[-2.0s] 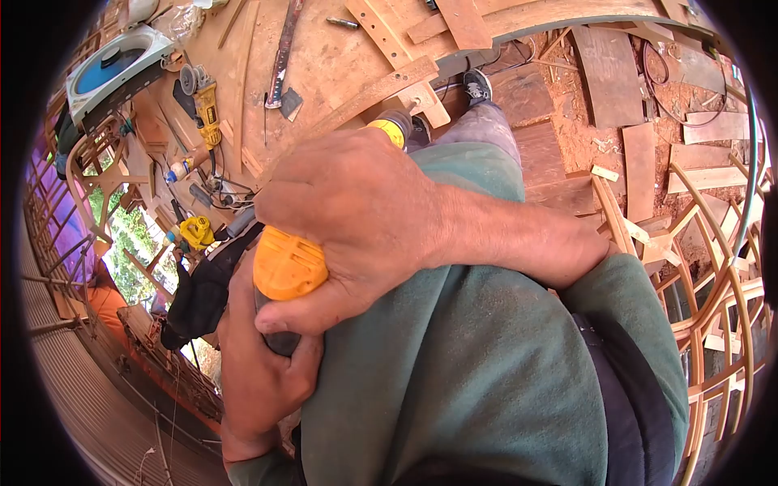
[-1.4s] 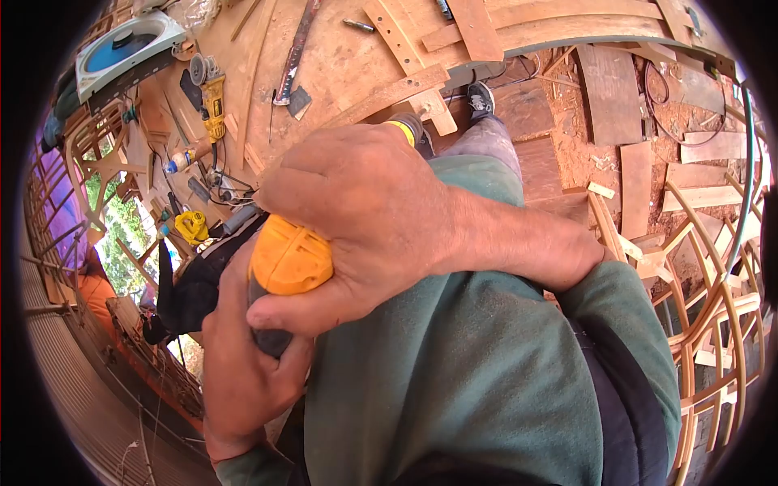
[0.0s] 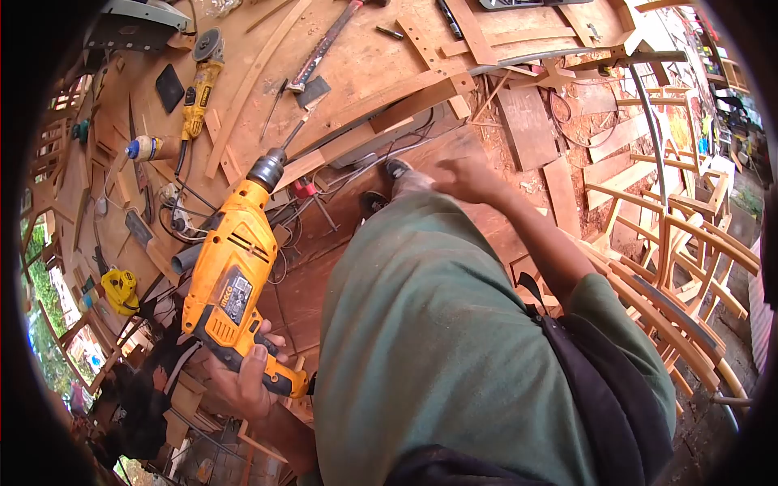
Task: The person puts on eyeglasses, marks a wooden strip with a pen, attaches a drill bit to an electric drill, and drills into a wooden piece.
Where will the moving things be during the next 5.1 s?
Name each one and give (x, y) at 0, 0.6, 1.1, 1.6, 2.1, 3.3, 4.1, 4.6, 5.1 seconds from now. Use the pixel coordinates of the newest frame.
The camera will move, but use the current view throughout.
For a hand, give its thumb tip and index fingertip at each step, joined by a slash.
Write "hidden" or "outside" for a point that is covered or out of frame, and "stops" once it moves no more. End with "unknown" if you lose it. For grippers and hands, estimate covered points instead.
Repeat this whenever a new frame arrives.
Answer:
yellow electric drill: (233, 267) (211, 341) (206, 350) (203, 336) (200, 330) (186, 256) (185, 243) stops
left hand: (253, 348)/(231, 313) (246, 402)/(227, 381) (232, 396)/(213, 378) (227, 388)/(208, 372) (221, 388)/(201, 370) (178, 395)/(154, 380) (169, 383)/(150, 365) (167, 362)/(154, 355) (176, 339)/(159, 339)
right hand: (435, 188)/(440, 165) (210, 273)/(220, 275) (201, 286)/(204, 299) (206, 269)/(205, 284) (205, 263)/(202, 278) (122, 317)/(140, 304) (122, 308)/(144, 296) stops

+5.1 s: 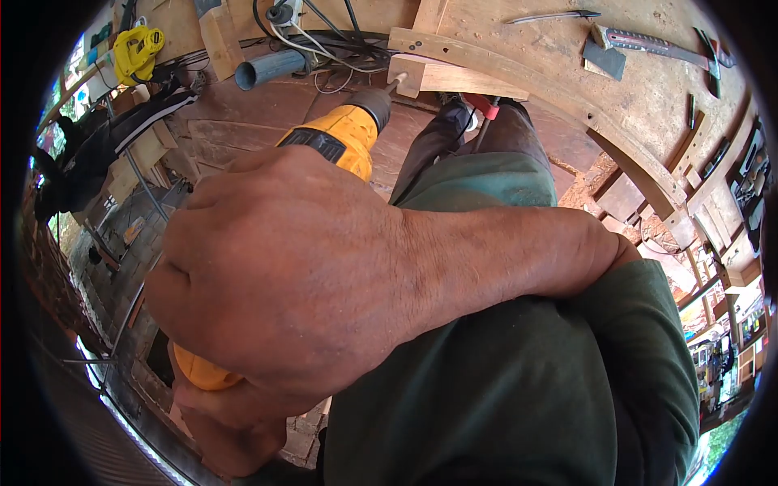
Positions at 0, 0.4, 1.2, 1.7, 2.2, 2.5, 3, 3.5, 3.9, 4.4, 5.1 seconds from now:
yellow electric drill: (331, 143) (330, 145) (328, 131) (332, 129) (333, 127) (334, 126) (336, 121) (342, 120) (347, 116) (350, 114) (359, 126)
left hand: (263, 325)/(222, 307) (265, 318)/(220, 298) (265, 320)/(215, 297) (270, 301)/(216, 276) (274, 292)/(216, 264) (275, 302)/(215, 276) (277, 324)/(211, 297) (283, 337)/(216, 311) (292, 346)/(242, 319) (297, 337)/(241, 306) (290, 334)/(234, 286)
right hand: (211, 379)/(223, 293) (210, 367)/(221, 292) (200, 358)/(210, 270) (200, 360)/(219, 268) (204, 347)/(228, 266) (205, 345)/(231, 263) (205, 342)/(232, 257) (210, 334)/(236, 251) (212, 334)/(241, 246) (215, 328)/(247, 247) (232, 331)/(261, 246)

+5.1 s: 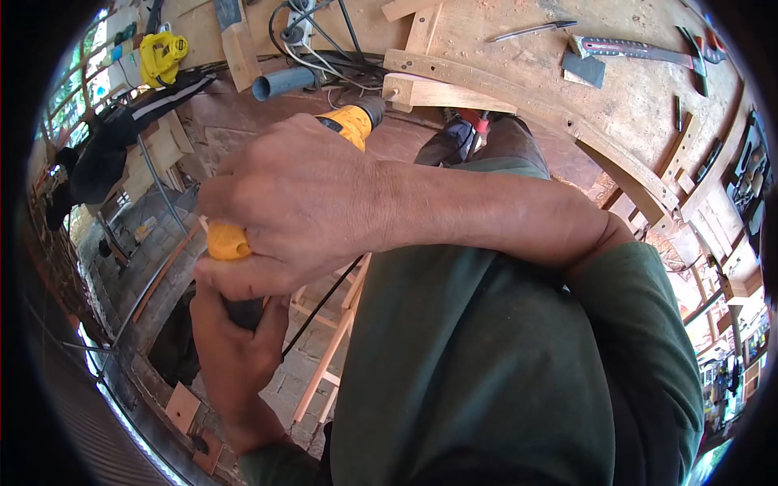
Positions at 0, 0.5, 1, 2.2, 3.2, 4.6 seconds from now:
yellow electric drill: (340, 129) (322, 157) (296, 193) (258, 230) (275, 238) (396, 284)
left hand: (276, 295)/(236, 249) (258, 328)/(218, 285) (318, 288)/(297, 260) (278, 279)/(269, 253) (300, 277)/(288, 248) (402, 323)/(398, 280)
right hand: (228, 272)/(260, 213) (198, 305)/(233, 247) (249, 296)/(253, 275) (403, 145)/(382, 99) (259, 186)/(265, 188) (430, 256)/(424, 236)

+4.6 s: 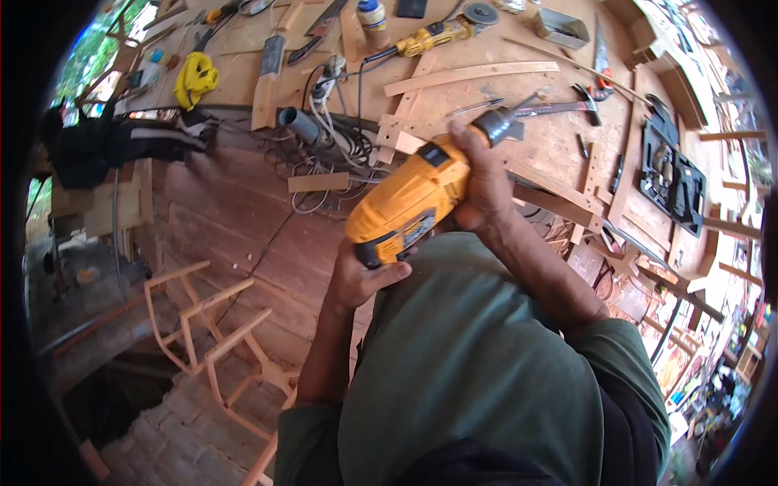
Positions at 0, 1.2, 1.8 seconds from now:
yellow electric drill: (411, 198) (483, 185) (484, 190)
left hand: (407, 265)/(402, 225) (459, 239)/(458, 218) (469, 239)/(463, 217)
right hand: (451, 126)/(438, 143) (527, 138)/(523, 141) (517, 142)/(515, 143)

